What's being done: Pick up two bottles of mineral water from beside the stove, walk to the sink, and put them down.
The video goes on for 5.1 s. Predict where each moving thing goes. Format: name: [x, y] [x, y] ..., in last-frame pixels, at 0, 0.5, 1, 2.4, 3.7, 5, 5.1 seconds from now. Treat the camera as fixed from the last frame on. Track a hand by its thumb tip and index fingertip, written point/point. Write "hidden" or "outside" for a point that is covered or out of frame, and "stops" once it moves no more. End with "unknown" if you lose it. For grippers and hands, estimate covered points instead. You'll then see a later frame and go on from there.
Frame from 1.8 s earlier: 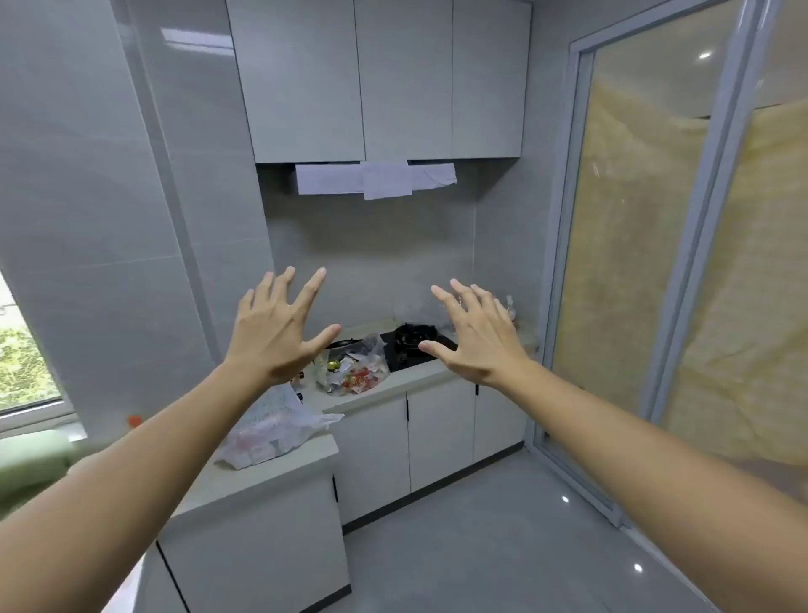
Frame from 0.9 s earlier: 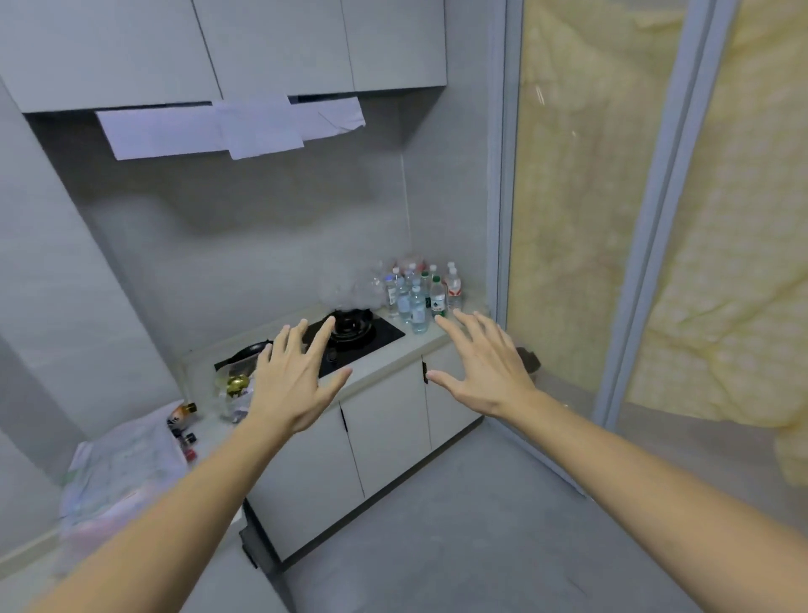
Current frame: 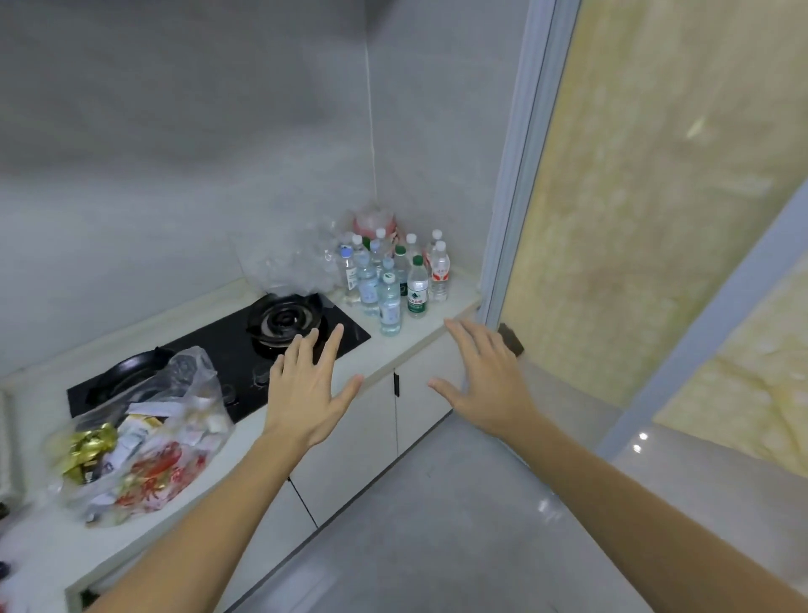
light blue water bottle with white cap: [390, 306] [390, 306] [390, 306] [387, 309] [338, 406] hidden hidden
green-capped water bottle with white and green label: [418, 287] [418, 287] [418, 287] [418, 289] [331, 355] hidden hidden
left hand: [358, 371]/[335, 327] [398, 307]/[377, 283] [400, 294]/[377, 278] [405, 316]/[388, 308] [347, 383]/[326, 415] unknown
right hand: [429, 375]/[451, 323] [440, 309]/[451, 274] [431, 292]/[437, 264] [414, 301]/[415, 287] [347, 356]/[328, 364] unknown

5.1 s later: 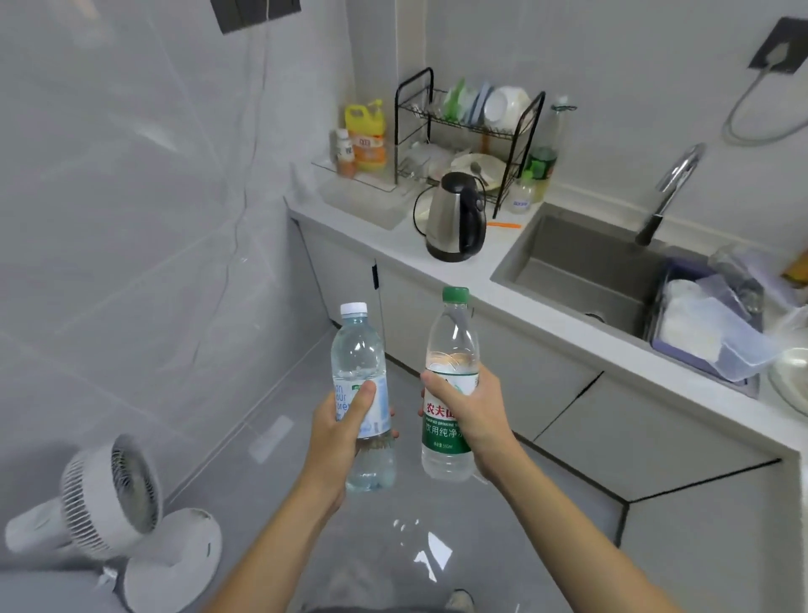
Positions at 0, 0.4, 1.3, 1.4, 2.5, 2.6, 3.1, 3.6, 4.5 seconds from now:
light blue water bottle with white cap: [362, 398] [318, 262] [332, 124] [339, 112] [384, 146] [386, 149] [392, 148] [387, 142] [388, 141]
green-capped water bottle with white and green label: [451, 386] [380, 253] [369, 126] [375, 114] [399, 146] [400, 149] [406, 154] [402, 146] [403, 146]
left hand: [374, 383]/[378, 389] [322, 246]/[332, 264] [338, 110]/[343, 125] [345, 100]/[350, 114] [390, 150]/[388, 154] [391, 155]/[391, 154] [398, 157]/[396, 148] [396, 143]/[398, 138] [395, 147]/[392, 136]
right hand: [421, 378]/[434, 376] [357, 246]/[371, 253] [362, 114]/[367, 119] [368, 99]/[377, 109] [388, 149]/[410, 147] [390, 152]/[410, 150] [396, 158]/[416, 152] [406, 140]/[418, 140] [409, 144]/[415, 141]

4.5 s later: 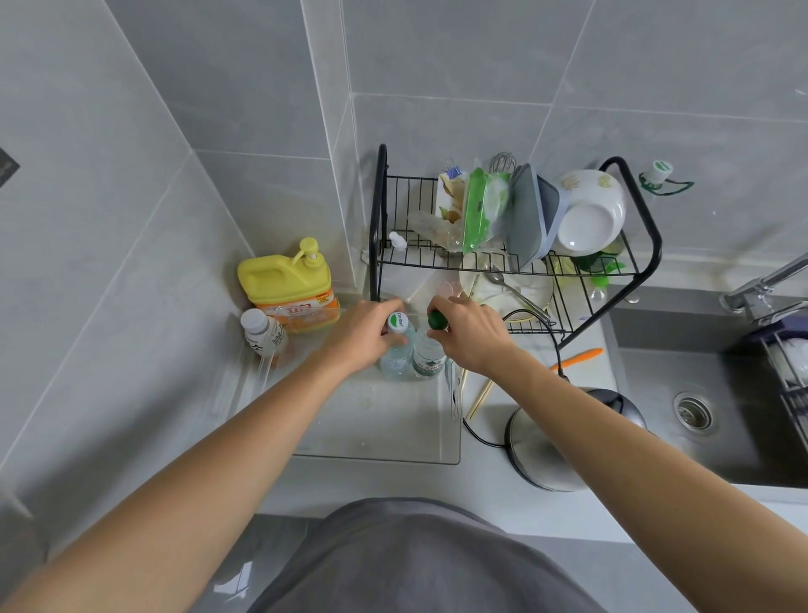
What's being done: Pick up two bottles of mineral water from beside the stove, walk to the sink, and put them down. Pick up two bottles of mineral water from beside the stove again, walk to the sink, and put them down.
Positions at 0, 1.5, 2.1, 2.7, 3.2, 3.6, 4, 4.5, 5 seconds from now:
light blue water bottle with white cap: [396, 348] [409, 372] hidden hidden hidden hidden hidden hidden hidden
green-capped water bottle with white and green label: [429, 345] [446, 372] hidden hidden hidden hidden hidden hidden hidden
left hand: [406, 343]/[396, 330] [588, 442]/[602, 384] outside outside unknown
right hand: [431, 329]/[438, 317] [631, 473]/[684, 434] outside unknown

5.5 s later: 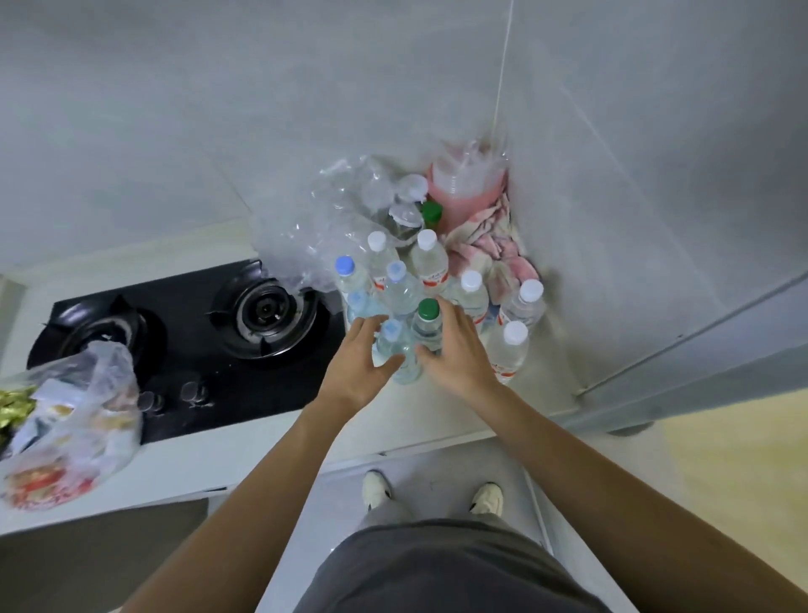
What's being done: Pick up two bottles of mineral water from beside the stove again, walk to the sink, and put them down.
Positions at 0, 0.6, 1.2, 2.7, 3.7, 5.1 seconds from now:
light blue water bottle with pale blue cap: [398, 349] [393, 359] [361, 402] [178, 411] hidden hidden
green-capped water bottle with dark green label: [428, 327] [428, 341] [418, 384] [261, 346] outside hidden
left hand: [404, 358]/[390, 322] [407, 370]/[387, 350] [382, 417]/[357, 390] [207, 451]/[195, 414] unknown
right hand: [420, 349]/[436, 299] [417, 362]/[422, 329] [407, 404]/[412, 366] [252, 404]/[259, 370] unknown

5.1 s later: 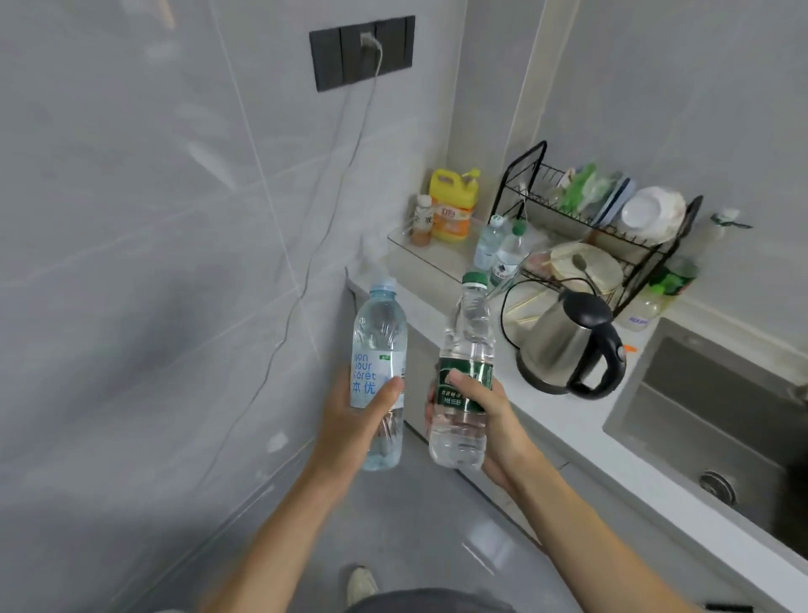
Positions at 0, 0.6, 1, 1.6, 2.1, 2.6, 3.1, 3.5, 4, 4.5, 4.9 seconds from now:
light blue water bottle with pale blue cap: [377, 375] [422, 226] [437, 201] [432, 225] [437, 236] [437, 233] [437, 232] [442, 222] [450, 221] stops
green-capped water bottle with dark green label: [463, 373] [473, 236] [478, 218] [449, 231] [455, 246] [454, 236] [463, 221] stops
left hand: [395, 382]/[389, 370] [441, 220]/[428, 220] [450, 205]/[443, 192] [438, 235]/[434, 221] [440, 247]/[440, 228] [444, 223]/[450, 214] [443, 222]/[447, 215] [448, 212]/[449, 207] [456, 210]/[459, 206] stops
right hand: [439, 379]/[437, 380] [482, 212]/[456, 243] [473, 202]/[478, 211] [435, 225]/[454, 228] [441, 251]/[459, 240] [450, 222]/[465, 223] [464, 207]/[471, 202] [474, 208]/[479, 205] stops

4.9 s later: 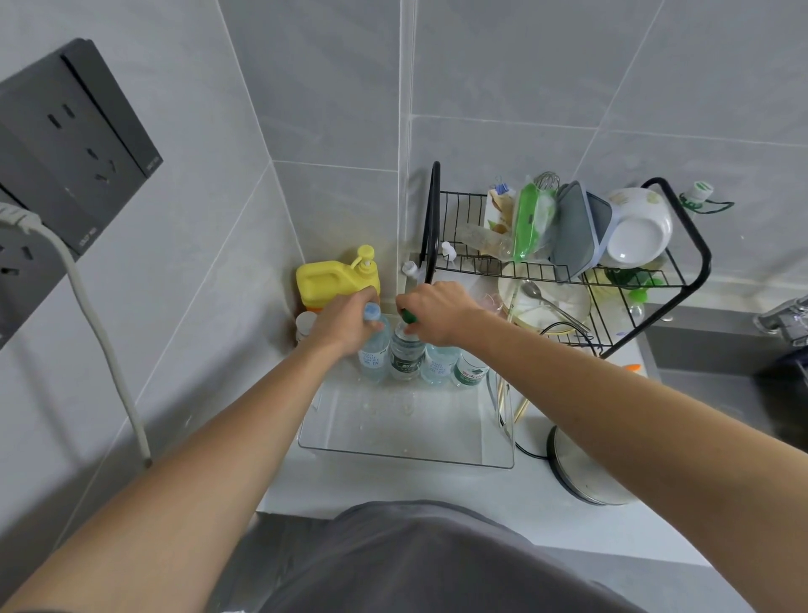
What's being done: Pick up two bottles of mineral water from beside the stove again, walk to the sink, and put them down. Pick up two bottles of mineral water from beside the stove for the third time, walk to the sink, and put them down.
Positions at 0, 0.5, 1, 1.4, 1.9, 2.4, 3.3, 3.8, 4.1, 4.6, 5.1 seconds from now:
light blue water bottle with pale blue cap: [372, 341] [374, 340] [375, 343] [375, 344] [389, 340] [389, 340] hidden hidden hidden hidden hidden
left hand: [380, 323]/[372, 314] [380, 324]/[373, 314] [374, 323]/[370, 311] [378, 328]/[370, 312] [404, 328]/[384, 292] [624, 373]/[627, 320] unknown
right hand: [406, 321]/[408, 308] [405, 320]/[410, 308] [403, 321]/[411, 309] [403, 323]/[407, 309] [437, 332]/[447, 310] [661, 413]/[692, 384] unknown

